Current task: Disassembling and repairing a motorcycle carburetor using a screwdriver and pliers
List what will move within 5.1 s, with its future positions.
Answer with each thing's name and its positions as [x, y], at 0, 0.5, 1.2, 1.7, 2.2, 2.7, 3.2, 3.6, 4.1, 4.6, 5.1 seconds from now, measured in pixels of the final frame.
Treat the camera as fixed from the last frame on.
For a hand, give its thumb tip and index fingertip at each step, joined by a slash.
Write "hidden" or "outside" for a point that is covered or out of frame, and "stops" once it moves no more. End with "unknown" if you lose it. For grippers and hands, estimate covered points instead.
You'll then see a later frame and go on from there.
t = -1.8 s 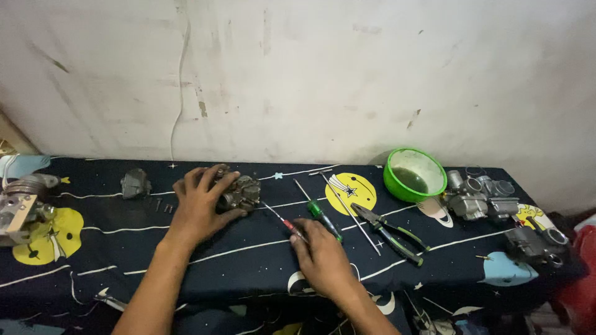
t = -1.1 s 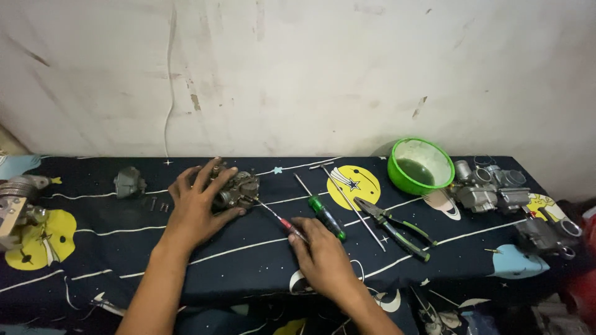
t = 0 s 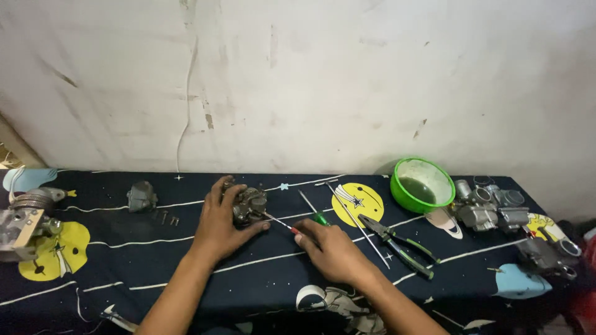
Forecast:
dark grimy carburetor body: [246, 207] [246, 204] [247, 206] [249, 205] [250, 204] [251, 204] [252, 202] [252, 204] [253, 185] [254, 187] [241, 184]
red-handled screwdriver: [297, 233] [297, 232] [297, 229] [298, 225] [295, 223] [295, 223] [295, 222] [295, 221] [294, 223] [297, 223] [297, 217]
left hand: [266, 228]/[244, 189] [268, 224]/[244, 186] [268, 228]/[246, 187] [268, 221]/[248, 189] [269, 219]/[251, 194] [270, 222]/[249, 193] [273, 218]/[250, 192] [273, 219]/[250, 192] [282, 220]/[268, 197] [277, 217]/[267, 186] [256, 203]/[252, 173]
right hand: [296, 237]/[292, 233] [295, 236]/[295, 234] [294, 237]/[294, 231] [297, 231]/[287, 217] [297, 237]/[287, 214] [298, 233]/[288, 217] [297, 228]/[284, 218] [299, 229]/[288, 216] [309, 236]/[285, 213] [298, 233]/[294, 212] [301, 230]/[293, 208]

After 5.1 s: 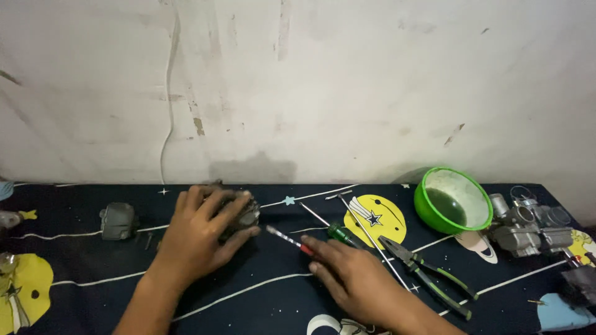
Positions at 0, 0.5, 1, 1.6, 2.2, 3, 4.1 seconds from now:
dark grimy carburetor body: [237, 209] [235, 228] [242, 227] stops
red-handled screwdriver: [306, 249] [299, 267] [302, 264] stops
left hand: [256, 231]/[250, 196] [256, 250]/[246, 209] [258, 234]/[248, 211] stops
right hand: [312, 268]/[301, 238] [301, 282]/[290, 257] [303, 274]/[290, 257] [301, 265]/[289, 254] stops

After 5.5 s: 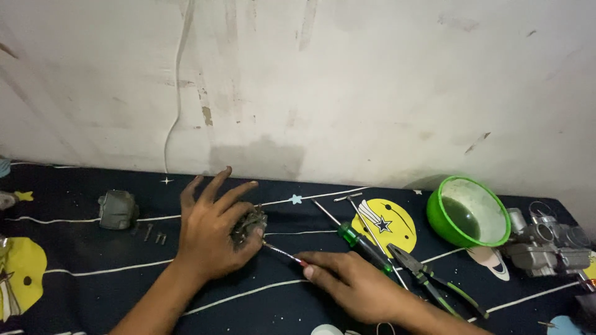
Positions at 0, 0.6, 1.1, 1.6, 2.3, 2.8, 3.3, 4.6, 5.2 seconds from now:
red-handled screwdriver: [305, 264] [305, 265] [306, 265] [306, 262] [306, 259] [302, 261] [301, 257] [301, 253] [305, 255]
left hand: [261, 232]/[257, 211] [260, 229]/[255, 213] [261, 231]/[255, 212] [261, 231]/[257, 212] [254, 221]/[253, 212] [255, 220]/[254, 211] [254, 215]/[250, 209] [253, 222]/[245, 207] [254, 266]/[244, 200]
right hand: [304, 272]/[292, 258] [304, 272]/[292, 257] [305, 273]/[293, 260] [306, 268]/[294, 256] [305, 271]/[295, 246] [300, 277]/[292, 245] [300, 275]/[292, 239] [300, 259]/[307, 249] [309, 263]/[316, 254]

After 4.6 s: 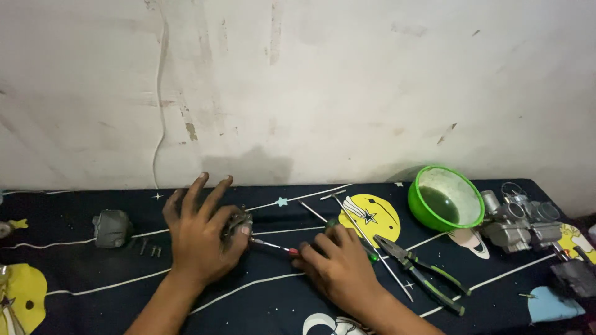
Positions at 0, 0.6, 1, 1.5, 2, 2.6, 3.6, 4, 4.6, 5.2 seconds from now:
left hand: [247, 226]/[239, 214] [252, 269]/[237, 207] [249, 265]/[237, 209] [252, 261]/[238, 209] stops
right hand: [295, 258]/[301, 247] [304, 261]/[310, 252] [304, 269]/[307, 251] [296, 260]/[312, 249] [302, 269]/[311, 252] [299, 258]/[313, 257] [307, 257]/[315, 253] [302, 269]/[311, 253] [303, 263]/[313, 256] [307, 262]/[312, 250]

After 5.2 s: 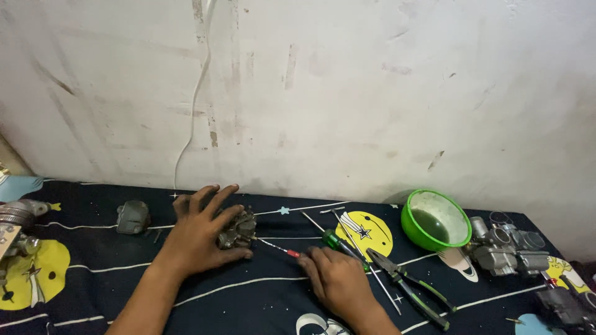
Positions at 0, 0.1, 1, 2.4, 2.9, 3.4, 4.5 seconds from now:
red-handled screwdriver: [295, 254] [295, 255] [297, 255] [320, 257] [382, 266] [421, 270] [427, 276]
left hand: [250, 259]/[243, 209] [250, 260]/[243, 209] [254, 250]/[259, 233] [269, 246]/[267, 239] [320, 257]/[317, 250] [379, 272]/[376, 262] [359, 276]/[352, 265]
right hand: [300, 262]/[306, 253] [298, 261]/[307, 254] [296, 268]/[305, 254] [322, 269]/[331, 256] [386, 277]/[394, 267] [426, 280]/[433, 279] [359, 278]/[359, 270]

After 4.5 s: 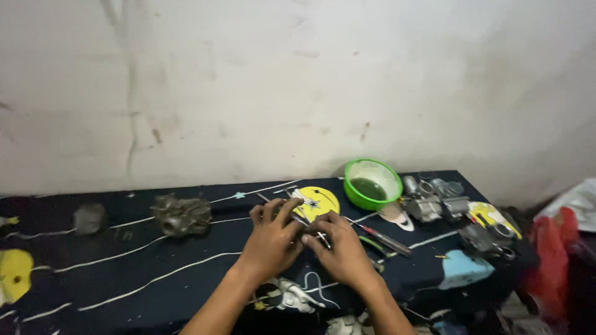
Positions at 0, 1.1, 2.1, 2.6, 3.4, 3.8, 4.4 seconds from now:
small brass carburetor jet: hidden [114, 256] hidden hidden [106, 244] [106, 244] hidden
left hand: [304, 238]/[298, 230] [104, 266]/[103, 261] [100, 252]/[97, 250] [107, 251]/[101, 250] [106, 256]/[79, 251] [109, 259]/[80, 250] [166, 249]/[156, 213]
right hand: [304, 238]/[304, 233] [108, 256]/[116, 254] [130, 268]/[139, 259] [131, 268]/[140, 260] [123, 279]/[138, 271] [124, 283]/[139, 274] [176, 243]/[190, 232]

